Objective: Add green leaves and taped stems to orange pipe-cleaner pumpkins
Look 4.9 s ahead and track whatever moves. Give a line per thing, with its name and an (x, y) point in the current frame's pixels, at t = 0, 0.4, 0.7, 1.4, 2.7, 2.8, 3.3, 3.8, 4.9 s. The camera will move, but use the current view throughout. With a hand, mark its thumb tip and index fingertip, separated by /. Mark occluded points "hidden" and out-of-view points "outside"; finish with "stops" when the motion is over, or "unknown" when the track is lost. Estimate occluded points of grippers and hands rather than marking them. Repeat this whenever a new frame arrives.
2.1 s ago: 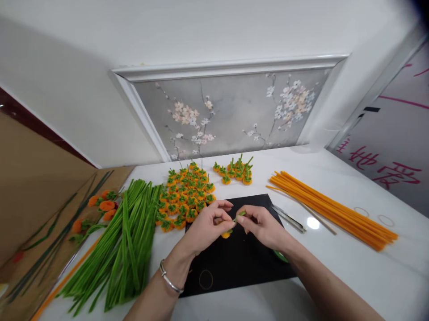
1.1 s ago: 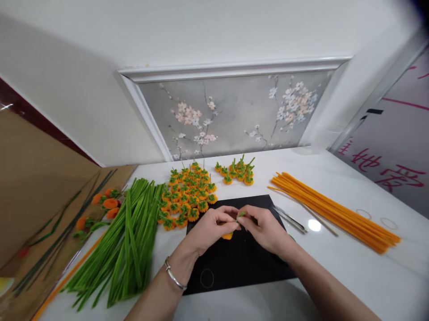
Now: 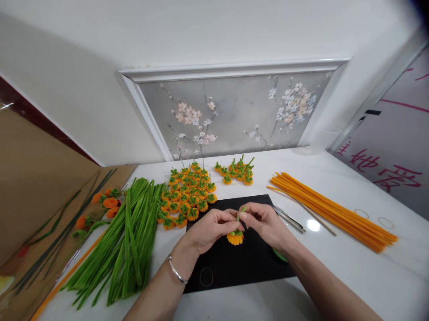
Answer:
orange pipe-cleaner pumpkin with green leaves and stem: (235, 237) (231, 229) (233, 231) (240, 236) (236, 233) (236, 232) (237, 229) (236, 235) (235, 234)
left hand: (243, 226)/(246, 232) (235, 218)/(238, 227) (235, 214)/(242, 220) (245, 225)/(246, 233) (246, 226)/(246, 226) (244, 222)/(244, 225) (242, 219)/(249, 222) (244, 224)/(245, 230) (247, 225)/(246, 229)

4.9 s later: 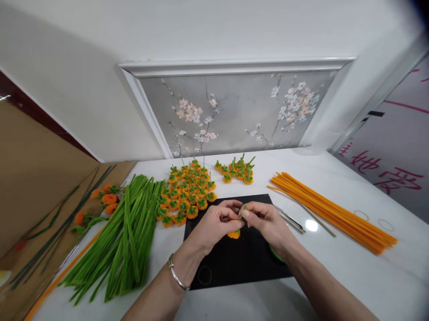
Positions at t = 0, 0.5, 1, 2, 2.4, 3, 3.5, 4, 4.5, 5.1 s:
orange pipe-cleaner pumpkin with green leaves and stem: (234, 234) (233, 239) (232, 236) (231, 236) (229, 233) (227, 235) (225, 235) (226, 242) (225, 236) (226, 241)
left hand: (246, 225)/(245, 228) (246, 228)/(245, 230) (246, 227)/(240, 228) (245, 224)/(240, 229) (243, 221)/(238, 226) (242, 221)/(242, 212) (240, 223)/(240, 214) (245, 227)/(242, 219) (243, 224)/(241, 207) (243, 225)/(244, 212)
right hand: (241, 210)/(243, 221) (240, 215)/(238, 215) (243, 213)/(241, 212) (245, 215)/(245, 223) (244, 213)/(245, 220) (246, 215)/(242, 223) (244, 216)/(240, 222) (243, 216)/(237, 226) (243, 216)/(238, 220) (242, 216)/(237, 217)

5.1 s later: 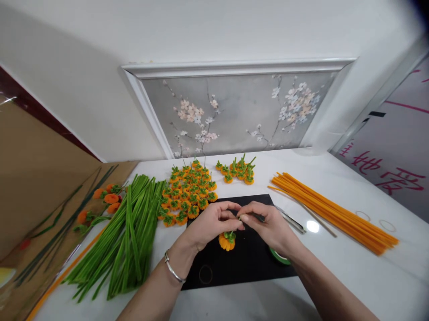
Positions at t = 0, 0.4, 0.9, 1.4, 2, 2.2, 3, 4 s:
left hand: (244, 225)/(244, 211) (241, 219)/(240, 217) (240, 222)/(243, 226) (240, 225)/(241, 216) (241, 227)/(244, 238) (240, 226)/(245, 234) (240, 225)/(241, 231) (237, 226)/(241, 221)
right hand: (243, 216)/(238, 217) (246, 214)/(239, 205) (241, 214)/(242, 223) (242, 218)/(250, 234) (244, 221)/(245, 235) (245, 219)/(248, 233) (245, 219)/(243, 227) (242, 220)/(241, 226)

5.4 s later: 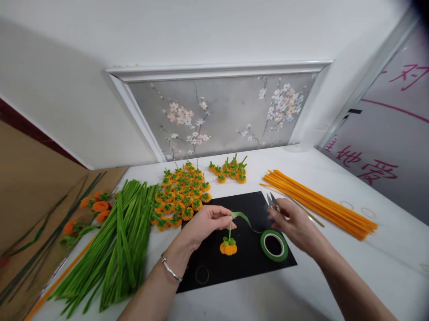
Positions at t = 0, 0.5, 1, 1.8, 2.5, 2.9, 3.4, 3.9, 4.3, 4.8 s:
orange pipe-cleaner pumpkin with green leaves and stem: (229, 247) (219, 247) (220, 247) (217, 242) (217, 240) (219, 237) (221, 235) (224, 234) (225, 235) (232, 238)
small metal thread snips: (274, 205) (236, 242) (235, 233) (264, 209) hidden hidden hidden hidden hidden hidden
roll of green floral tape: (274, 245) (274, 245) (274, 245) (274, 245) (270, 249) (265, 253) (267, 253) (267, 254) (267, 256) (278, 244)
left hand: (235, 219)/(235, 219) (232, 219)/(232, 224) (232, 223)/(233, 229) (232, 215)/(234, 218) (230, 214)/(240, 214) (232, 213)/(236, 215) (230, 212)/(228, 205) (233, 216)/(236, 219) (234, 218)/(236, 224) (238, 218)/(234, 227)
right hand: (268, 211)/(270, 219) (235, 229)/(232, 247) (234, 226)/(232, 242) (267, 210)/(265, 207) (237, 207)/(230, 211) (238, 209)/(232, 213) (234, 208)/(233, 213) (237, 210)/(233, 216) stops

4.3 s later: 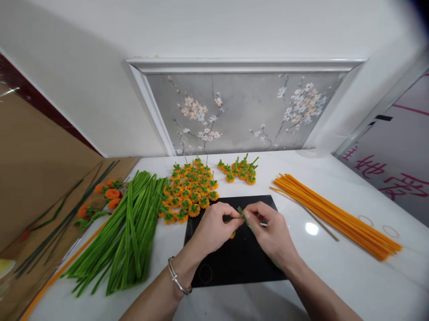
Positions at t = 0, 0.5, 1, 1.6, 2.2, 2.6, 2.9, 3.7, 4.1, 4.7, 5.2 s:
orange pipe-cleaner pumpkin with green leaves and stem: (233, 235) (240, 239) (234, 239) (235, 238) (236, 240) hidden hidden hidden (231, 196) (229, 203) (232, 208)
roll of green floral tape: (278, 263) (290, 253) (286, 254) (282, 256) (282, 258) (282, 260) (279, 260) (281, 257) (277, 259) hidden hidden
left hand: (243, 219)/(244, 225) (248, 220)/(243, 228) (249, 220)/(241, 237) (245, 215)/(246, 231) (246, 224)/(249, 234) (240, 225)/(243, 231) (239, 222)/(239, 230) (240, 215)/(246, 207) (233, 197)/(233, 190) (241, 209)/(239, 196) (244, 214)/(244, 201)
right hand: (247, 213)/(244, 217) (246, 212)/(244, 219) (246, 211)/(247, 220) (255, 203)/(249, 210) (250, 217)/(252, 228) (250, 222)/(248, 231) (246, 217)/(255, 233) (247, 208)/(249, 223) (256, 212)/(251, 215) (246, 219)/(242, 215) (246, 211)/(248, 227)

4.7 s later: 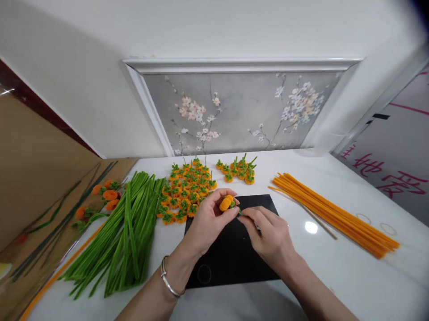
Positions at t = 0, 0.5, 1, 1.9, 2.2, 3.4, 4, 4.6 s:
orange pipe-cleaner pumpkin with green leaves and stem: (227, 203) (230, 208) (230, 207) (231, 209) (226, 203) (223, 200) (223, 206) (220, 198)
left hand: (239, 209)/(237, 196) (242, 214)/(242, 201) (241, 211)/(241, 198) (244, 214)/(243, 203) (238, 208)/(237, 195) (238, 207)/(233, 185) (246, 213)/(243, 214) (240, 206)/(239, 210)
right hand: (244, 219)/(241, 215) (244, 211)/(246, 227) (247, 217)/(243, 221) (244, 216)/(249, 230) (251, 210)/(246, 210) (249, 213)/(243, 216) (246, 218)/(243, 222) (242, 216)/(235, 222)

